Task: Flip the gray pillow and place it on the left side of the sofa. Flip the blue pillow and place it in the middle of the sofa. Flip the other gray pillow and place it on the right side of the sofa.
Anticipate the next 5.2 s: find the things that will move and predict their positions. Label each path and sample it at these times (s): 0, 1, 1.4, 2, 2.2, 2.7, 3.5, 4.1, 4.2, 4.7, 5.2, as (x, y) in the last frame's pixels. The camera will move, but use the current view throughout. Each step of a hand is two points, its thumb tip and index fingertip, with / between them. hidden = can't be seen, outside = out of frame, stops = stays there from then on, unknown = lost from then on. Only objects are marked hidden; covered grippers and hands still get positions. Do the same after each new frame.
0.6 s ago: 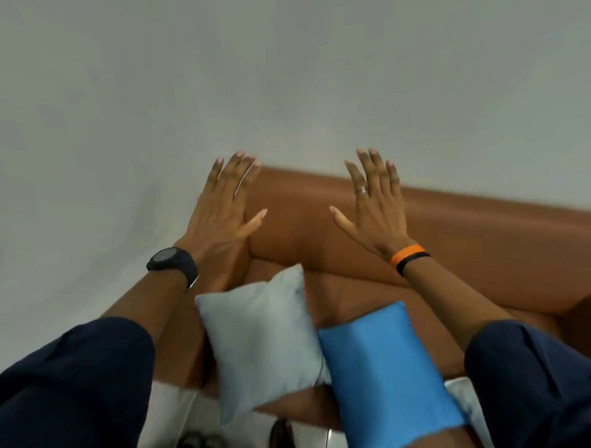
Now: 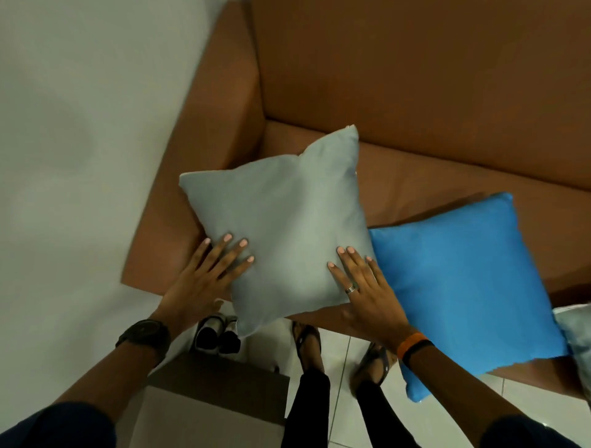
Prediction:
gray pillow with cream floral side: (282, 231) (333, 127) (346, 93) (350, 96) (354, 92) (337, 91) stops
blue pillow with fan-patterned side: (466, 291) (466, 291) (466, 291) (466, 291) (466, 291) (466, 291) (553, 219) (544, 129) (548, 131) (490, 129) (490, 129)
gray pillow with cream floral side: (577, 342) (577, 342) (577, 342) (577, 342) (577, 342) (577, 342) (577, 342) (577, 342) (577, 342) (577, 342) outside
left hand: (219, 300)/(247, 252) (280, 93)/(283, 97) (284, 55)/(294, 74) (296, 44)/(296, 65) (314, 73)/(283, 50) (381, 315)/(422, 279) (524, 193)/(509, 156) (575, 117)/(545, 70) (572, 135)/(560, 82) (583, 350)/outside outside
right hand: (330, 295)/(334, 259) (417, 119)/(415, 100) (399, 87)/(402, 80) (420, 48)/(407, 75) (423, 55)/(433, 40) (519, 349)/(516, 296) outside outside outside outside outside

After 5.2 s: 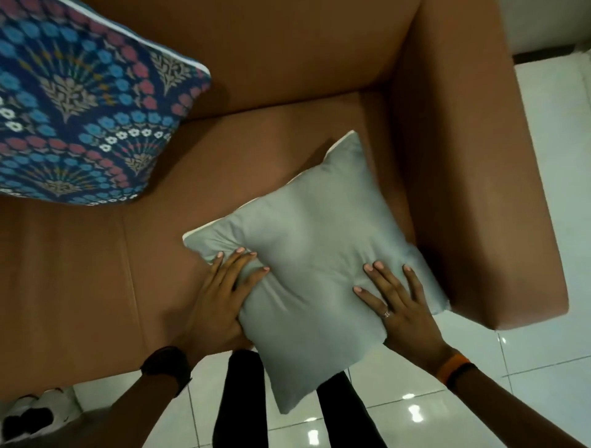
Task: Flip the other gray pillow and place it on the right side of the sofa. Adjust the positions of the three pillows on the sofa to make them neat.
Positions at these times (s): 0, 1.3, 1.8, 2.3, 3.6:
blue pillow with fan-patterned side: (78, 106) (78, 106) (0, 78) (34, 72) outside
gray pillow with cream floral side: (314, 268) (337, 49) (370, 53) (354, 108) (354, 108)
left hand: (266, 323)/(267, 267) outside (99, 62)/outside outside outside
right hand: (368, 319)/(353, 282) outside outside outside outside

